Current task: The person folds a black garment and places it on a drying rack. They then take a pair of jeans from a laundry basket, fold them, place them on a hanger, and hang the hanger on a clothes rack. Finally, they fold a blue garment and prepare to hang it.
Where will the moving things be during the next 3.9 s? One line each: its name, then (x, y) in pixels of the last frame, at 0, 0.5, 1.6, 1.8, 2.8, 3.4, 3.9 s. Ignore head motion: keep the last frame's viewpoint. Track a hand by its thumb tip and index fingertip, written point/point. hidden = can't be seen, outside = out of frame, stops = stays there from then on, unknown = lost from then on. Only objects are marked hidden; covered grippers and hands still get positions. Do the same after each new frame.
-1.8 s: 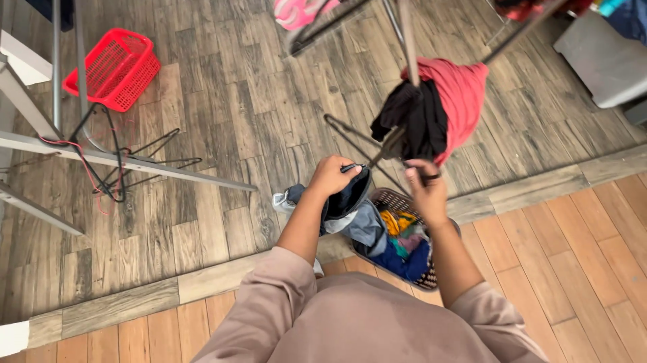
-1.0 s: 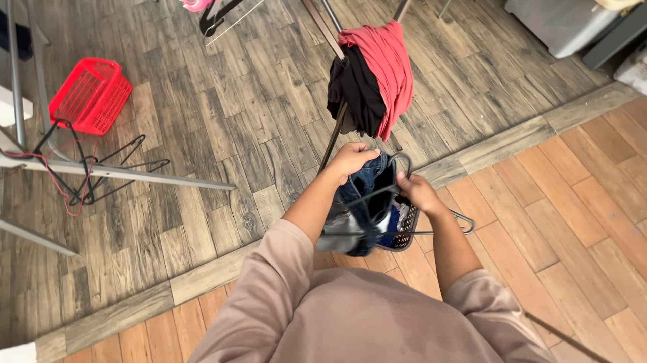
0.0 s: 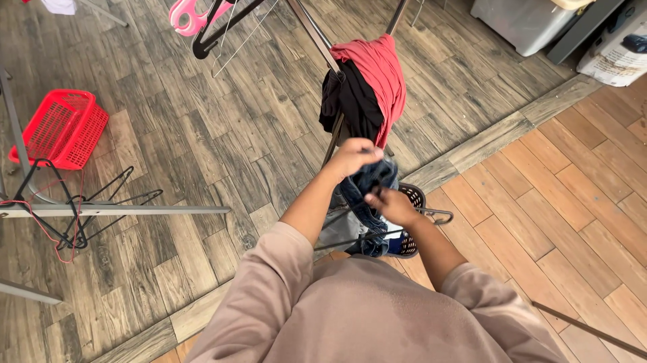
blue denim jeans: (368, 202) (358, 215) (368, 203) (358, 188) (329, 184) (289, 163) (241, 101)
thin black hanger: (384, 214) (390, 213) (410, 173) (381, 141) (312, 148) (269, 102) outside
left hand: (385, 153)/(377, 158) (374, 187)/(376, 171) (370, 175)/(365, 160) (345, 157)/(340, 147) (263, 172)/(262, 157) (231, 138)/(229, 122) (169, 52)/(130, 24)
right hand: (366, 197)/(374, 203) (375, 200)/(384, 201) (387, 159)/(398, 160) (401, 152)/(411, 145) (418, 143)/(415, 130) (340, 140)/(326, 116) (238, 55)/(222, 40)

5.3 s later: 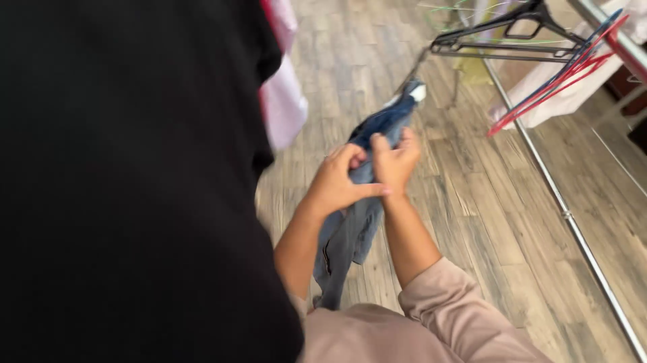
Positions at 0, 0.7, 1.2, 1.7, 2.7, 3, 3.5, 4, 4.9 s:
blue denim jeans: (359, 207) (436, 70) outside outside outside outside outside outside outside
thin black hanger: (414, 71) outside outside outside outside outside outside hidden hidden
bunch of plastic hangers: hidden outside outside outside outside outside outside (580, 16) outside
left hand: (388, 192)/(364, 162) (432, 56)/(444, 35) outside outside outside outside outside outside (589, 197)/outside
right hand: (378, 134)/(385, 133) (439, 8)/(451, 10) outside outside outside outside outside outside outside

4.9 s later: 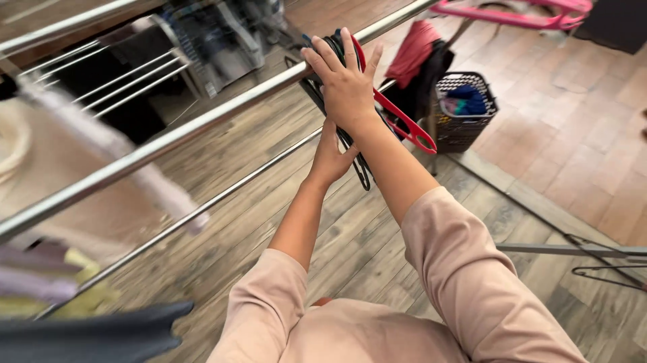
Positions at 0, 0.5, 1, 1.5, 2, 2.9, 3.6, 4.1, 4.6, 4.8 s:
bunch of plastic hangers: (359, 106) (422, 73) (422, 48) (404, 78) (425, 102) (288, 279) stops
royal blue garment: (467, 101) (467, 101) (467, 101) (467, 101) (467, 101) (467, 101) (481, 152) (478, 139) (481, 111) (468, 101)
left hand: (363, 142)/(343, 109) (431, 119)/(423, 83) (447, 92)/(438, 69) (482, 86)/(484, 67) (601, 80)/(614, 64) (491, 147)/(479, 140) (502, 147)/(491, 150) (474, 162)/(474, 173) (498, 118)/(470, 118) (471, 86)/(453, 93)
right hand: (331, 80)/(307, 48) (421, 61)/(410, 21) (434, 53)/outside (481, 95)/(487, 53) (579, 93)/(570, 71) (513, 126)/(509, 125) (481, 153)/(477, 152) (489, 140)/(487, 138) (505, 111)/(505, 110) (524, 84)/(485, 61)

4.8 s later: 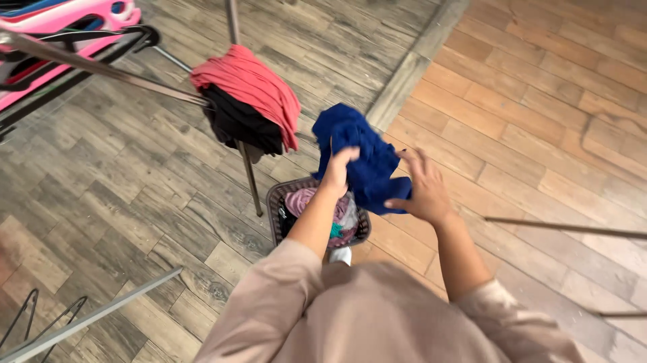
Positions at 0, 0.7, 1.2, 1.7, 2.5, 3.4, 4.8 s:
royal blue garment: (359, 159) (447, 101) (447, 85) (424, 52) (382, 62) (371, 73) (398, 72)
left hand: (355, 146)/(352, 134) (403, 69)/(411, 41) (399, 55)/(378, 58) (462, 20)/outside (387, 57)/(344, 56) (377, 78)/(335, 99) (376, 68)/(357, 56)
right hand: (381, 207)/(397, 149) (494, 83)/(506, 85) (483, 70)/(470, 30) (457, 33)/outside outside (369, 35)/(363, 35) (395, 37)/(376, 28)

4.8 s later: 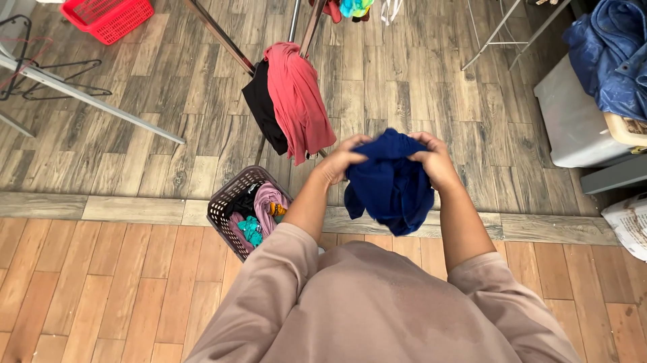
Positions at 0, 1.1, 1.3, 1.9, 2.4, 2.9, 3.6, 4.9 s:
royal blue garment: (389, 184) (373, 183) (375, 181) (375, 168) (373, 172) (418, 180) (380, 189) (374, 177)
left hand: (372, 159)/(375, 137) (381, 158)/(382, 151) (367, 141)/(358, 137) (366, 140)/(365, 144) (362, 139)/(363, 136) (412, 205)/(393, 170) (385, 147)/(379, 146) (359, 132)/(368, 136)
right hand: (407, 159)/(404, 137) (374, 174)/(374, 164) (380, 173)/(383, 165) (402, 175)/(393, 174) (391, 188)/(412, 142) (412, 144)/(429, 153) (383, 189)/(391, 177) (399, 169)/(392, 168)

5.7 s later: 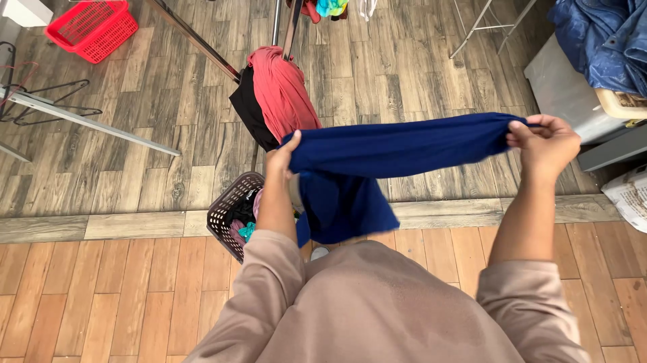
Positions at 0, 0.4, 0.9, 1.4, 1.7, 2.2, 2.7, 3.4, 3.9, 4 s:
royal blue garment: (374, 161) (354, 172) (397, 188) (498, 101) (422, 215) (406, 172) (373, 102) (327, 7) outside outside
left hand: (298, 133)/(292, 149) (393, 134)/(396, 151) (350, 168)/(350, 173) (403, 149)/(414, 129) (375, 166)/(380, 164) (372, 117)/(364, 108) (324, 58)/(321, 57) outside outside outside
right hand: (518, 121)/(529, 120) (382, 167)/(392, 132) (449, 159)/(450, 152) (518, 210)/(530, 205) (503, 211)/(496, 203) (462, 162)/(453, 147) (418, 71)/(408, 65) outside outside outside

